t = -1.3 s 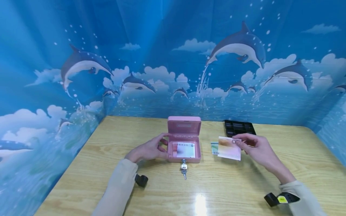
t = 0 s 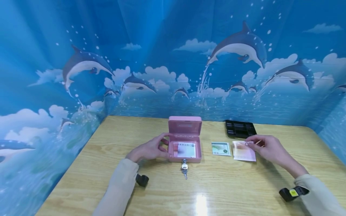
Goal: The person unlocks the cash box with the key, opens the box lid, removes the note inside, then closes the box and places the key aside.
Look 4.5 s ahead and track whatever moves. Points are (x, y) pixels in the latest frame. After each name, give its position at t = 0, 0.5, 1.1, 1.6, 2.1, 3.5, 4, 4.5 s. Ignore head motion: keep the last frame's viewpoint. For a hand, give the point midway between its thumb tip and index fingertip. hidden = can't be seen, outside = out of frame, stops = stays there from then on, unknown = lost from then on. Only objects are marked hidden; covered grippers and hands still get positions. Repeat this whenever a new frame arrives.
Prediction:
right hand: (246, 144) (245, 145) (244, 147) (246, 146) (241, 143) (206, 145) (197, 146) (192, 146)

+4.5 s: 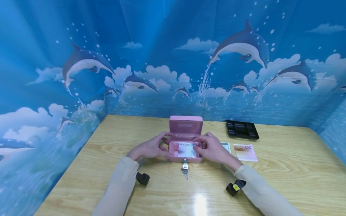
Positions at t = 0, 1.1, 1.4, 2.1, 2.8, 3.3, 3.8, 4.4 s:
pale purple 5 yuan banknote: (187, 150) (186, 149) (186, 149) (189, 148) (194, 146) (197, 146) (204, 145) (214, 145)
right hand: (193, 146) (193, 148) (193, 149) (194, 145) (200, 140) (202, 140) (210, 139) (219, 139)

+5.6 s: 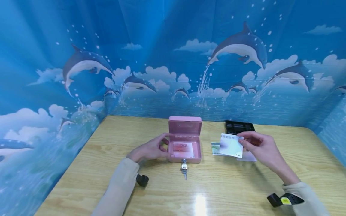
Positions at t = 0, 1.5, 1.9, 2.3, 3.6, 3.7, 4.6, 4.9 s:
pale purple 5 yuan banknote: (231, 146) (257, 148) (264, 149) (269, 152) (270, 153) (270, 153) (270, 153) (267, 155)
right hand: (239, 138) (263, 139) (269, 140) (272, 142) (273, 146) (273, 146) (272, 146) (265, 144)

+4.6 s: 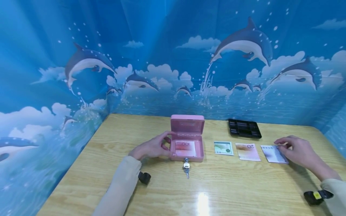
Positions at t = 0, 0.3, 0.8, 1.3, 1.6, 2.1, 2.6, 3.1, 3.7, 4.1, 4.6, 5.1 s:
right hand: (277, 146) (269, 144) (256, 139) (247, 140) (242, 140) (234, 143) (221, 145) (207, 146) (198, 146) (194, 146) (190, 146) (190, 146)

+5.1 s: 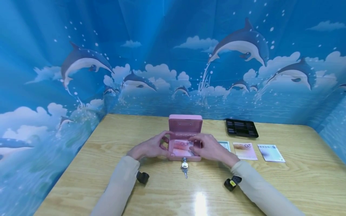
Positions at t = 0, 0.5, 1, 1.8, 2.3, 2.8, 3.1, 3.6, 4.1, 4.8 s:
red 100 yuan banknote: (183, 148) (184, 147) (185, 146) (185, 147) (185, 146) (187, 144) (189, 143) (193, 143) (199, 143) (210, 143)
right hand: (188, 146) (189, 145) (190, 144) (189, 145) (189, 143) (193, 139) (194, 138) (199, 138) (203, 136) (216, 135)

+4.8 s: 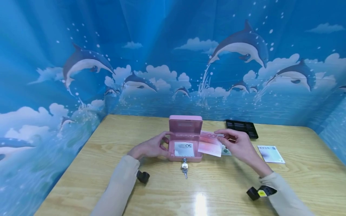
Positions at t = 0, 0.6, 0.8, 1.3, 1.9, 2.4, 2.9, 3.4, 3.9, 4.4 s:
red 100 yuan banknote: (210, 144) (225, 145) (230, 145) (241, 145) (253, 146) (264, 147) (274, 149) (282, 150) (293, 153) (300, 154)
right hand: (216, 136) (230, 136) (235, 135) (247, 136) (261, 137) (271, 138) (281, 139) (289, 141) (299, 143) (305, 144)

